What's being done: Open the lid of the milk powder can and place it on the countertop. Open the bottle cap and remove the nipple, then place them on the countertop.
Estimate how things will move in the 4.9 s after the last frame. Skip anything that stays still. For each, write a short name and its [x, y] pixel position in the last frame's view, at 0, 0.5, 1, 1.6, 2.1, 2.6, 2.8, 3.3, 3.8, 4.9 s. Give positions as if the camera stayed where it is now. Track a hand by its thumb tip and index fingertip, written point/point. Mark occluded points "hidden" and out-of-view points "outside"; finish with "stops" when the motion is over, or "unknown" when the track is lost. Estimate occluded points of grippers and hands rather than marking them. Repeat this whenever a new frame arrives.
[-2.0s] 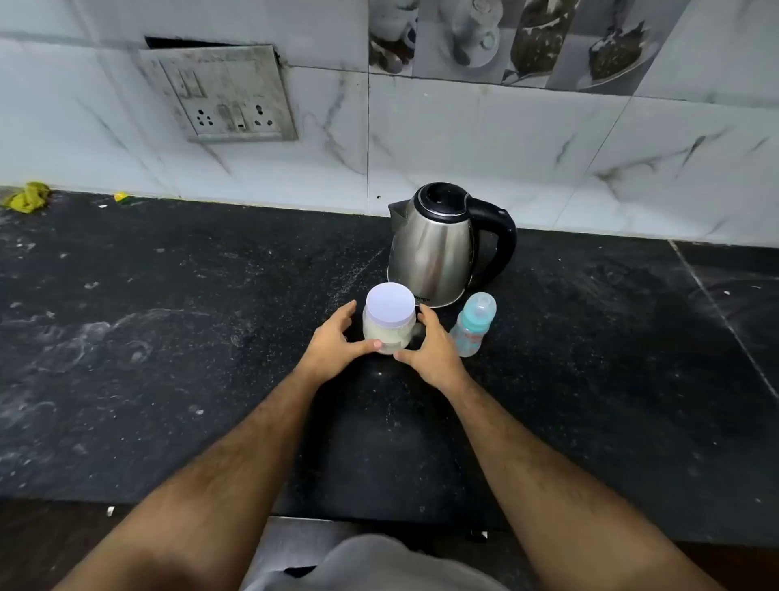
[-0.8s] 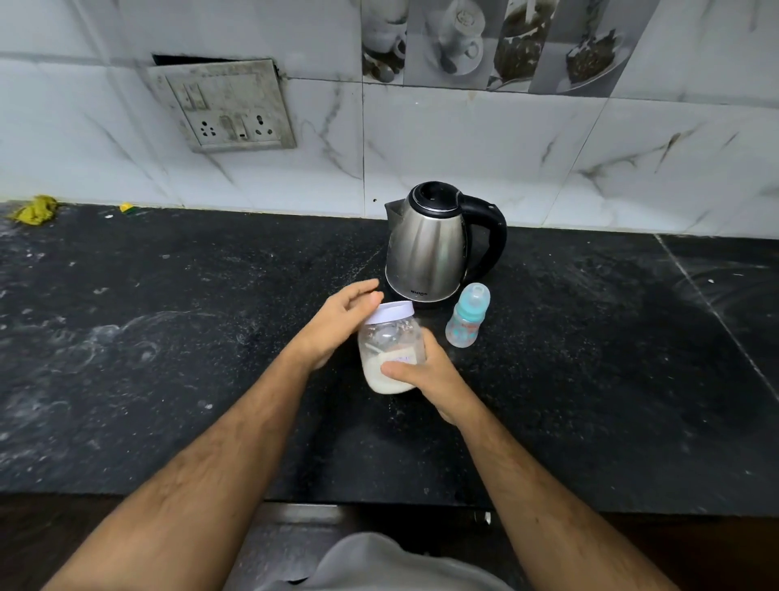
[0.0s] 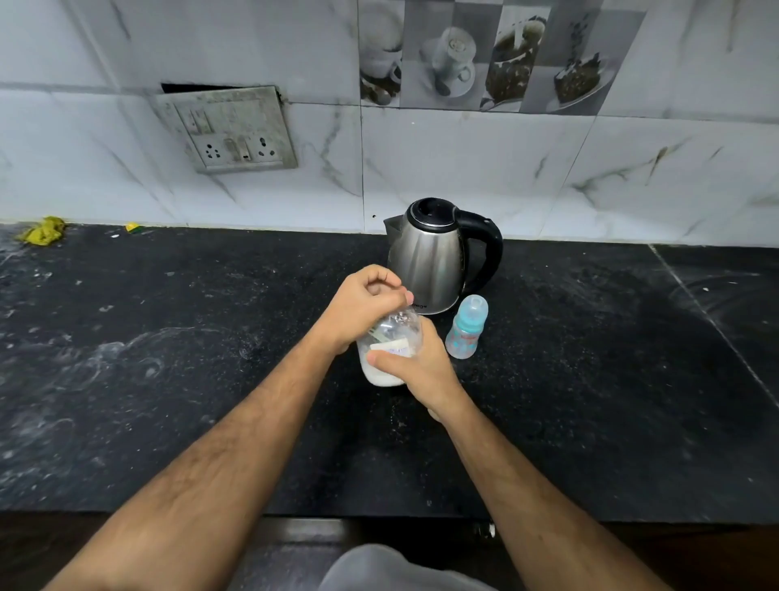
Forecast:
clear jar of milk powder: [389, 349] [395, 356] [392, 363] [392, 371] [392, 365] [379, 358] [372, 357] [361, 352] [338, 341] [334, 339]
round lavender jar lid: [387, 300] [390, 313] [389, 319] [383, 327] [369, 314] [297, 333] [281, 346] [276, 351] stops
small mint green scoop: hidden [394, 347] [391, 356] [395, 361] [398, 365] [383, 356] [376, 355] [358, 344] [335, 335] [331, 332]
left hand: [412, 297]/[402, 288] [381, 317]/[389, 285] [389, 319]/[378, 291] [404, 350]/[384, 301] [374, 302]/[371, 326] [295, 328]/[300, 334] [278, 347]/[273, 349] [276, 351]/[253, 351] [297, 346]/[296, 340] [385, 375]/[387, 372]
right hand: [370, 360]/[393, 318] [381, 367]/[399, 329] [374, 377]/[396, 337] [373, 385]/[397, 341] [374, 392]/[402, 341] [363, 385]/[390, 336] [358, 386]/[385, 337] [350, 386]/[371, 341] [326, 376]/[350, 332] [402, 365]/[415, 346]

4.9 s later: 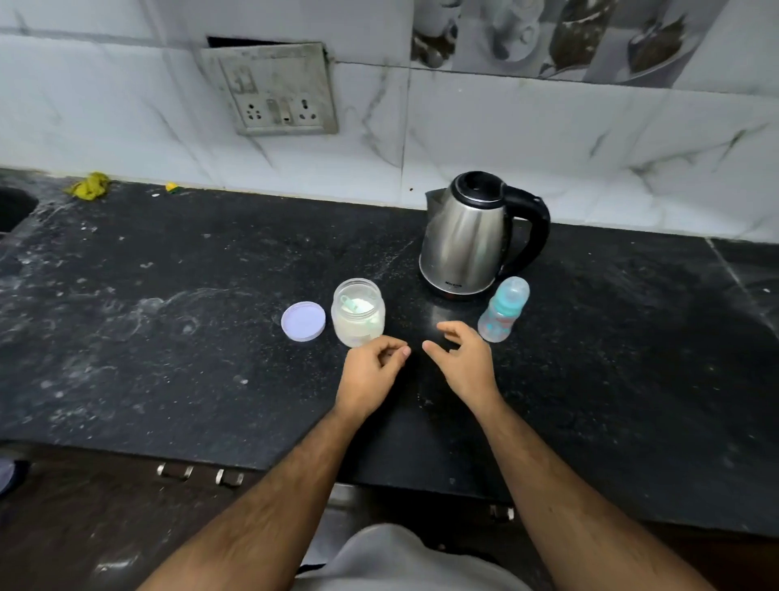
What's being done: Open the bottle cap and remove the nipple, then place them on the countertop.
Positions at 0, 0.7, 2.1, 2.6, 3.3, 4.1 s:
clear patterned baby bottle: [497, 323] [486, 327] [480, 370] [535, 366] [550, 368] [490, 347]
clear domed bottle cap: [514, 290] [499, 290] [490, 308] [498, 307] [507, 326] [515, 325]
bottle nipple with teal ring: [506, 305] [492, 307] [485, 334] [548, 330] [560, 334] [503, 302]
left hand: [405, 354]/[407, 351] [483, 322]/[469, 292] [495, 315]/[491, 299] [503, 315]/[491, 294] [515, 345]/[502, 306] [524, 297]/[525, 307]
right hand: [423, 345]/[436, 327] [486, 335]/[500, 307] [467, 363]/[478, 345] [525, 357]/[544, 344] [540, 359]/[557, 341] [486, 345]/[473, 343]

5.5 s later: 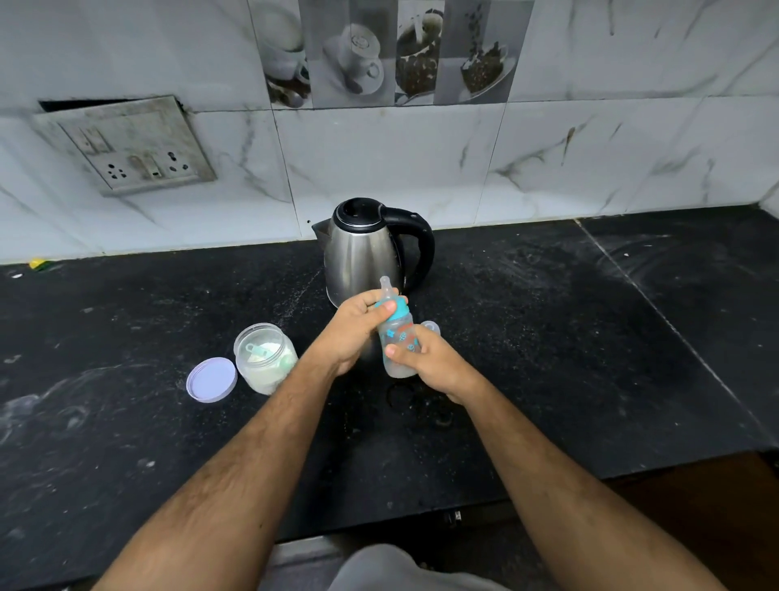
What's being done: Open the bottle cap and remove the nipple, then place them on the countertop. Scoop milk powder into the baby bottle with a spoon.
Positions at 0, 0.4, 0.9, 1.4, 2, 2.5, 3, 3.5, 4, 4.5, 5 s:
clear patterned baby bottle: [399, 347] [408, 341] [403, 366] [399, 369] [406, 372] [415, 364] [446, 358] [443, 355] [398, 370] [334, 381] [332, 386]
bottle nipple with teal ring: [393, 307] [394, 314] [398, 322] [385, 329] [394, 337] [388, 327] [382, 340] [392, 345] [386, 349] stops
left hand: [392, 304]/[401, 295] [403, 314]/[407, 312] [392, 324]/[400, 307] [408, 334]/[384, 302] [412, 347]/[406, 340] [415, 318]/[387, 344] [401, 351]/[384, 338] [406, 361]/[391, 338] [368, 381]/[365, 358] [316, 409]/[322, 382] [279, 402]/[245, 388]
right hand: [381, 346]/[388, 342] [396, 353]/[418, 337] [384, 367]/[387, 351] [380, 378]/[397, 358] [386, 387]/[403, 367] [401, 384]/[418, 362] [430, 373]/[447, 354] [427, 373]/[440, 348] [385, 393]/[397, 363] [325, 406]/[332, 376] [346, 361]/[347, 337]

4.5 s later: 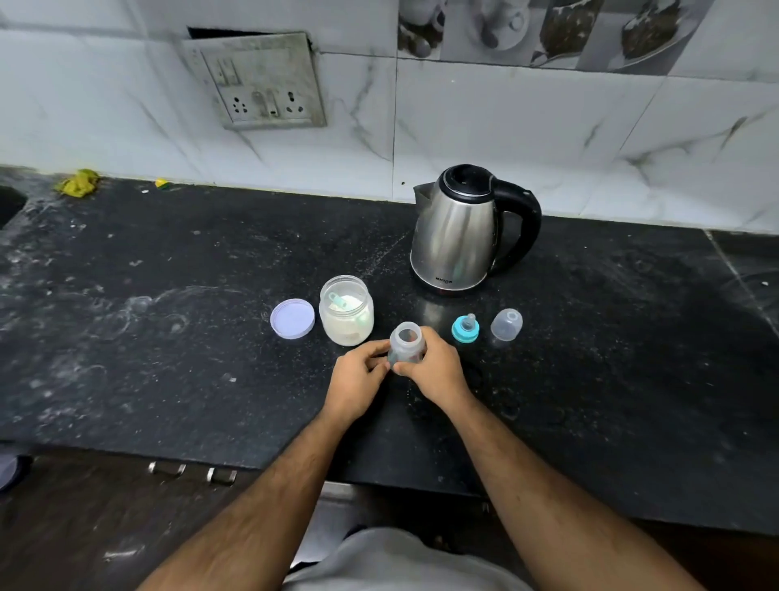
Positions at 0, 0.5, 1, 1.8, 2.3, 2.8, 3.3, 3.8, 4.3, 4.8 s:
clear jar of milk powder: [347, 311] [347, 311] [342, 307] [363, 317] [362, 317] [363, 316] [363, 313] [361, 313] stops
small mint green scoop: [342, 302] [342, 302] [338, 301] [355, 305] [365, 307] [367, 303] [370, 297] [372, 292] [382, 290] [420, 323]
left hand: [385, 370]/[395, 345] [351, 354]/[322, 334] [366, 328]/[332, 295] [367, 341]/[357, 290] [366, 342]/[355, 290] [369, 340]/[358, 288] [369, 339]/[358, 288] [370, 338]/[350, 291] [370, 343]/[345, 295] [386, 377]/[370, 351]
right hand: [394, 369]/[405, 341] [425, 331]/[429, 307] [370, 289]/[360, 294] [361, 298]/[357, 295] [371, 289]/[364, 289] [376, 288]/[374, 292] [387, 300]/[388, 307] [397, 289]/[394, 291] [408, 294]/[407, 296] [448, 329]/[446, 334]

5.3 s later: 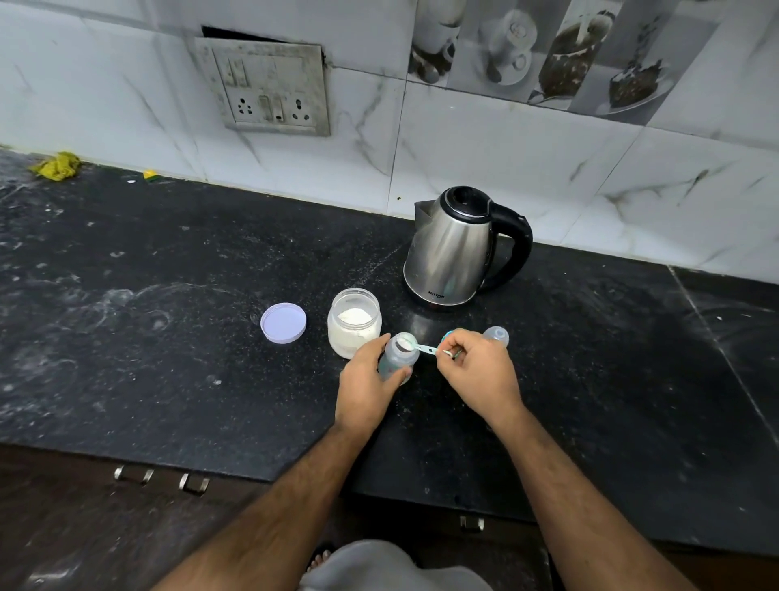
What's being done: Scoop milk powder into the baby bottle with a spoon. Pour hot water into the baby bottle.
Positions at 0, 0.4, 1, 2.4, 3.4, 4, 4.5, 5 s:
clear jar of milk powder: [354, 324] [354, 324] [354, 324] [352, 326] [336, 315] stops
clear patterned baby bottle: [398, 358] [399, 357] [400, 360] [398, 362] [398, 362] [399, 356] [409, 346] [412, 340]
small mint green scoop: [421, 347] [420, 348] [424, 339] [357, 316] [344, 311] hidden hidden hidden
left hand: [409, 370]/[390, 336] [410, 368]/[395, 339] [406, 369]/[386, 338] [352, 347]/[335, 315] [329, 336]/[311, 306] [411, 381]/[382, 336] [425, 361]/[409, 332] [426, 357]/[414, 330]
right hand: [443, 354]/[440, 359] [441, 362]/[443, 368] [443, 353]/[440, 356] [369, 304]/[360, 313] [385, 308]/[369, 305] [456, 351]/[440, 342] [493, 301]/[507, 283] [501, 249]/[512, 229]

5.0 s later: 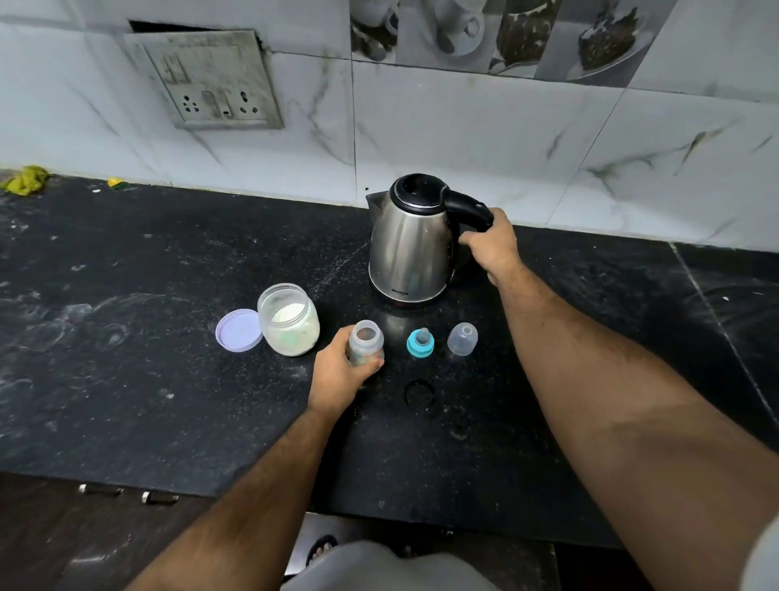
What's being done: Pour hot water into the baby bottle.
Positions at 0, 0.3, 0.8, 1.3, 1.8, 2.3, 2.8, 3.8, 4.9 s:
clear patterned baby bottle: [365, 345] [367, 345] [367, 345] [366, 344] [362, 353] [341, 370] [348, 367] [355, 361] [361, 364]
steel kettle with black handle: [413, 241] [412, 242] [411, 240] [444, 220] [475, 339] [439, 396] [450, 394] [463, 372] [468, 374]
left hand: [382, 361]/[368, 333] [383, 364]/[372, 332] [382, 366]/[372, 334] [379, 368]/[368, 336] [374, 373]/[364, 342] [353, 391]/[337, 353] [349, 390]/[355, 348] [357, 387]/[361, 344] [364, 389]/[367, 347]
right hand: [463, 239]/[476, 217] [462, 245]/[466, 237] [464, 244]/[467, 237] [518, 223]/[523, 221] [562, 327]/[567, 327] [522, 387]/[529, 396] [525, 355]/[529, 360] [509, 309]/[526, 319] [508, 305]/[521, 310]

